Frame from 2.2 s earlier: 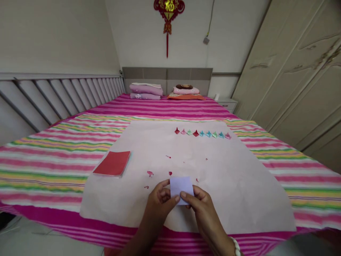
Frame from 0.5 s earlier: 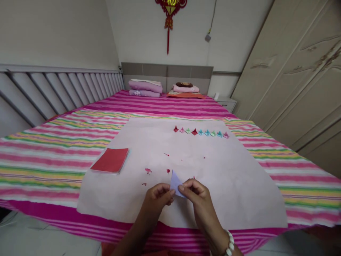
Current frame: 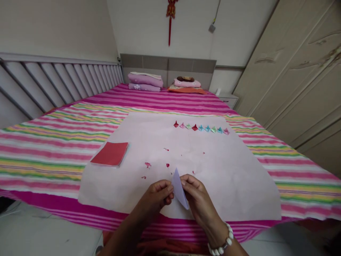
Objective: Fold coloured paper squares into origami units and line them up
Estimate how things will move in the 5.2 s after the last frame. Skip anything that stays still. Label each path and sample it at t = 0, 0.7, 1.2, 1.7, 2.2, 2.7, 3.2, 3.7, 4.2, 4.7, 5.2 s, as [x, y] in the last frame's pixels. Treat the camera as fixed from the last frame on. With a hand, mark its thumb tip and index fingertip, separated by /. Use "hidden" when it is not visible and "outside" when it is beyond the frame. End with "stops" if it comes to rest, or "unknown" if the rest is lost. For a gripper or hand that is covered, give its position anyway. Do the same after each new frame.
lavender origami paper: [180, 189] [180, 192] [179, 190] [176, 190] [174, 190] [178, 193] [177, 187] [181, 185] [184, 189] [176, 183] [177, 189]
left hand: [175, 186]/[172, 194] [176, 188]/[174, 195] [176, 184]/[174, 191] [175, 188]/[175, 180] [172, 192]/[176, 174] [173, 191]/[178, 181] [172, 181]/[168, 173] [181, 192]/[177, 199] [185, 195]/[180, 198] [174, 186]/[168, 181] [176, 190]/[178, 188]
right hand: [181, 179]/[179, 187] [181, 180]/[178, 185] [175, 187]/[174, 186] [178, 186]/[170, 181] [181, 189]/[173, 184] [184, 189]/[176, 188] [174, 191]/[175, 186] [182, 181]/[186, 188] [185, 176]/[188, 187] [180, 187]/[182, 178] [179, 189]/[180, 188]

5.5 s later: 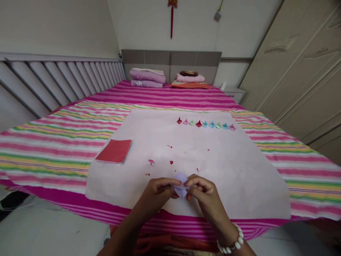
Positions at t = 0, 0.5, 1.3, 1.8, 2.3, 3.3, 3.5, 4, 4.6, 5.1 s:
lavender origami paper: [181, 185] [179, 185] [181, 178] [188, 190] [183, 184] [182, 191] [181, 188] [180, 187] [179, 183] [183, 190]
left hand: [178, 188]/[182, 184] [180, 188]/[178, 182] [183, 183]/[180, 185] [183, 191]/[176, 204] [175, 180]/[179, 179] [177, 185]/[181, 189] [181, 189]/[178, 185] [176, 179]/[177, 189] [176, 182]/[177, 187] [178, 186]/[182, 188]
right hand: [186, 187]/[186, 186] [184, 187]/[183, 183] [183, 181]/[185, 187] [187, 192]/[184, 180] [186, 184]/[188, 185] [185, 189]/[185, 186] [184, 190]/[182, 182] [183, 184]/[184, 190] stops

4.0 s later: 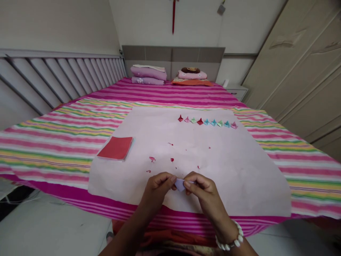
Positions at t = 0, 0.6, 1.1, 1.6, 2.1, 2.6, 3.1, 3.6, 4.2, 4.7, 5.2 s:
left hand: [176, 176]/[177, 186] [177, 178]/[177, 184] [178, 183]/[183, 185] [184, 190]/[183, 178] [178, 186]/[181, 172] [180, 185]/[182, 170] [180, 176]/[181, 178] [183, 182]/[184, 186] [183, 181]/[181, 184] [186, 184]/[183, 187] [185, 179]/[182, 187]
right hand: [184, 181]/[184, 187] [187, 180]/[187, 186] [185, 179]/[186, 188] [184, 180]/[181, 180] [181, 181]/[177, 179] [185, 184]/[177, 179] [188, 183]/[178, 185] [184, 178]/[186, 168] [188, 181]/[191, 164] [186, 177]/[189, 183] [184, 173]/[184, 180]

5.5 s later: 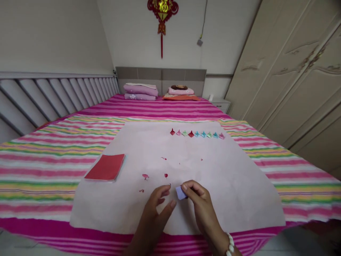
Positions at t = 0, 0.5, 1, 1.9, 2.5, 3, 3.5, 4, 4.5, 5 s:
lavender origami paper: [181, 192] [174, 200] [174, 196] [175, 202] [175, 204] [174, 205] [177, 200] [175, 201] [174, 192] [181, 203]
left hand: [174, 200]/[173, 190] [178, 200]/[181, 211] [178, 197]/[182, 210] [175, 202]/[173, 201] [177, 200]/[174, 200] [176, 199]/[173, 205] [178, 203]/[172, 200] [174, 196]/[172, 208] [175, 196]/[172, 206] [177, 203]/[179, 211]
right hand: [182, 186]/[182, 192] [177, 193]/[176, 200] [179, 190]/[177, 191] [177, 202]/[178, 198] [176, 201]/[177, 199] [178, 205]/[179, 202] [178, 203]/[179, 189] [177, 201]/[179, 182] [182, 200]/[180, 180] [180, 203]/[182, 204]

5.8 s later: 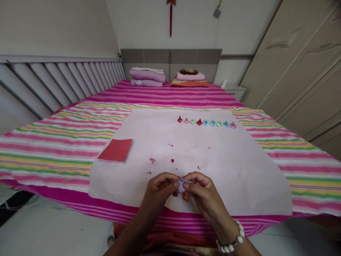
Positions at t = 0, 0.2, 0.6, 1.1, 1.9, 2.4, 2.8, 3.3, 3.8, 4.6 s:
lavender origami paper: [182, 184] [182, 186] [185, 185] [181, 183] [182, 187] [182, 190] [181, 179] [187, 166] [185, 158] [182, 158]
left hand: [179, 182]/[180, 181] [179, 183]/[183, 183] [184, 185]/[180, 186] [182, 184]/[180, 180] [183, 188]/[182, 192] [182, 184]/[182, 192] [180, 173]/[175, 185] [180, 163]/[181, 164] [182, 158]/[186, 160] [179, 157]/[180, 159]
right hand: [183, 184]/[184, 182] [184, 184]/[186, 181] [185, 185]/[184, 181] [182, 188]/[182, 180] [183, 186]/[184, 188] [184, 183]/[186, 190] [185, 174]/[184, 179] [190, 165]/[190, 166] [187, 157]/[187, 157] [186, 159]/[184, 161]

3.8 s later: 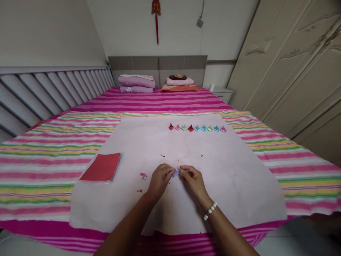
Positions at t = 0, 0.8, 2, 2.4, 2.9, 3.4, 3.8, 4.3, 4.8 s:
lavender origami paper: [176, 172] [174, 171] [175, 170] [165, 135] [164, 127] stops
left hand: [175, 171]/[178, 172] [171, 169]/[173, 171] [168, 175]/[172, 177] [161, 139]/[162, 141] [164, 128]/[162, 126] unknown

